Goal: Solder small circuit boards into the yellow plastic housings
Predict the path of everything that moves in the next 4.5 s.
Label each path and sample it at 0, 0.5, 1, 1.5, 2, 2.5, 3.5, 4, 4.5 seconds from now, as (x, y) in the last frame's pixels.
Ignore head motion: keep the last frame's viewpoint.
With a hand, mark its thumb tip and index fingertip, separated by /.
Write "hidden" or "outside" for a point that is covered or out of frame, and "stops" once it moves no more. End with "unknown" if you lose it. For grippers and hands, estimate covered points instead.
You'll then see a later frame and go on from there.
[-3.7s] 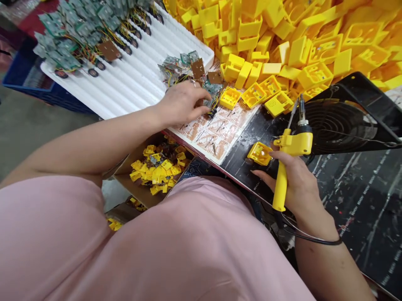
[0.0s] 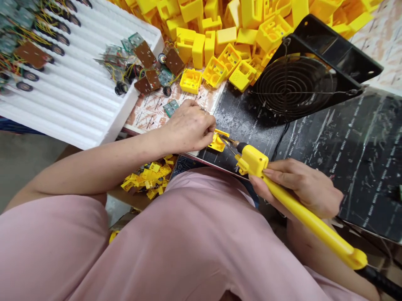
yellow soldering gun: (259, 167) (266, 164) (286, 159) (243, 122) (249, 146) (255, 172) hidden hidden (255, 103)
yellow plastic housing: (191, 81) (191, 81) (191, 81) (191, 81) (191, 81) (191, 81) (191, 81) (207, 93) (217, 123)
left hand: (210, 131)/(208, 135) (209, 131)/(208, 134) (209, 133)/(208, 124) (202, 127)/(209, 122) (208, 135)/(206, 141) (208, 136)/(206, 140) (208, 138)/(207, 140) (199, 99)/(198, 102) (167, 119)/(175, 119)
right hand: (252, 172)/(261, 182) (259, 173)/(270, 179) (273, 190)/(277, 148) (212, 152)/(219, 134) unknown

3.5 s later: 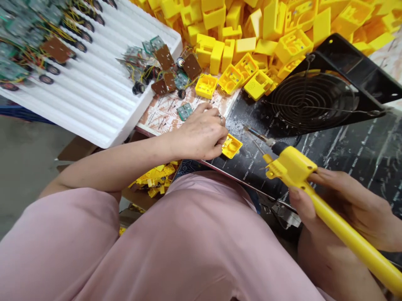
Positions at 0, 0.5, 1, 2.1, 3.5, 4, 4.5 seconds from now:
yellow soldering gun: hidden hidden (271, 114) hidden (263, 148) (283, 151) (280, 155)
yellow plastic housing: (206, 86) (220, 99) (228, 129) stops
small wired circuit board: (184, 111) (185, 111) (187, 111) (200, 122) hidden hidden (206, 124)
left hand: (217, 143)/(215, 145) (211, 104)/(209, 107) (177, 121)/(185, 121) (209, 126)/(213, 127) (216, 121)/(217, 122) (216, 122)/(216, 123) (215, 125)/(216, 127)

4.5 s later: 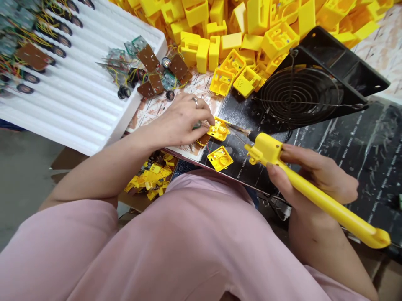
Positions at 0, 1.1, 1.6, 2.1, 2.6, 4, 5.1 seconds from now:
yellow soldering gun: (270, 154) (249, 159) (258, 161) (272, 160) (289, 159) (288, 147) (334, 174)
left hand: (206, 126)/(208, 127) (208, 126)/(205, 130) (209, 125)/(206, 130) (209, 126)/(206, 130) (201, 112)/(201, 116) (224, 113)/(214, 102) (208, 137)/(210, 137)
right hand: (264, 165)/(283, 147) (245, 171)/(256, 173) (254, 171)/(264, 175) unknown

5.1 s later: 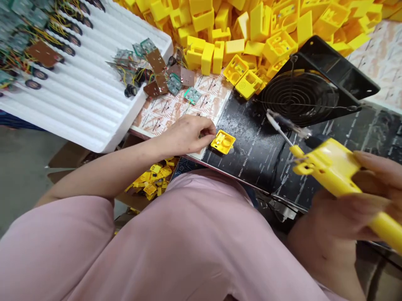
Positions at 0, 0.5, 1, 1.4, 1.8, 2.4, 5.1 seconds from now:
yellow soldering gun: (332, 170) (266, 168) (264, 167) (266, 167) (273, 165) hidden (331, 163)
left hand: (211, 136)/(213, 137) (214, 133)/(214, 133) (214, 133)/(214, 133) (216, 133)/(214, 133) (214, 130)/(214, 134) (209, 140)/(206, 143) (242, 86)/(257, 52)
right hand: (358, 201)/(370, 152) (262, 176)/(277, 174) (259, 173)/(270, 182) (259, 173)/(271, 180) (266, 172)/(287, 160) unknown

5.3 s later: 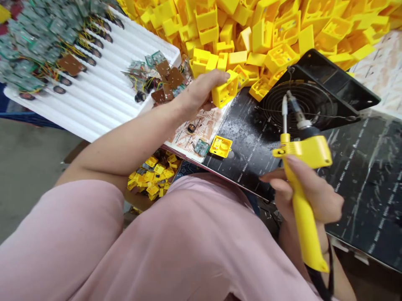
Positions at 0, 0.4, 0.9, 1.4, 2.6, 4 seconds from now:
yellow soldering gun: (310, 163) (285, 150) (240, 102) (239, 104) (264, 168) hidden
yellow plastic housing: (225, 89) (229, 116) (222, 127) (225, 130) (226, 141) (226, 141)
small wired circuit board: (195, 101) (195, 101) (198, 102) (190, 124) (211, 134) (205, 128)
left hand: (225, 78)/(237, 89) (225, 125)/(234, 113) (180, 109)/(195, 105) (189, 125)/(195, 128) (217, 133)/(215, 134) (213, 122)/(213, 123)

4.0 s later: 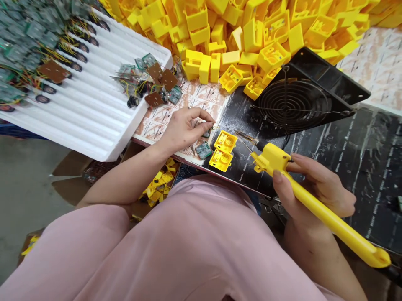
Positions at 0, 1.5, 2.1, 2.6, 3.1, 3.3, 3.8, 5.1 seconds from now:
yellow soldering gun: hidden (275, 171) (305, 162) (295, 154) (319, 162) (309, 158) (262, 116) (309, 135)
yellow plastic housing: (231, 79) (231, 79) (233, 78) (229, 80) (230, 91) (227, 115) (226, 128) (226, 128)
small wired circuit board: (202, 130) hidden (199, 144) stops
left hand: (211, 123)/(210, 124) (214, 139)/(212, 144) (225, 101)/(232, 96) (226, 94)/(231, 92) (229, 91)/(229, 88) (231, 101)/(220, 104) (203, 86)/(201, 93) (211, 128)/(214, 131)

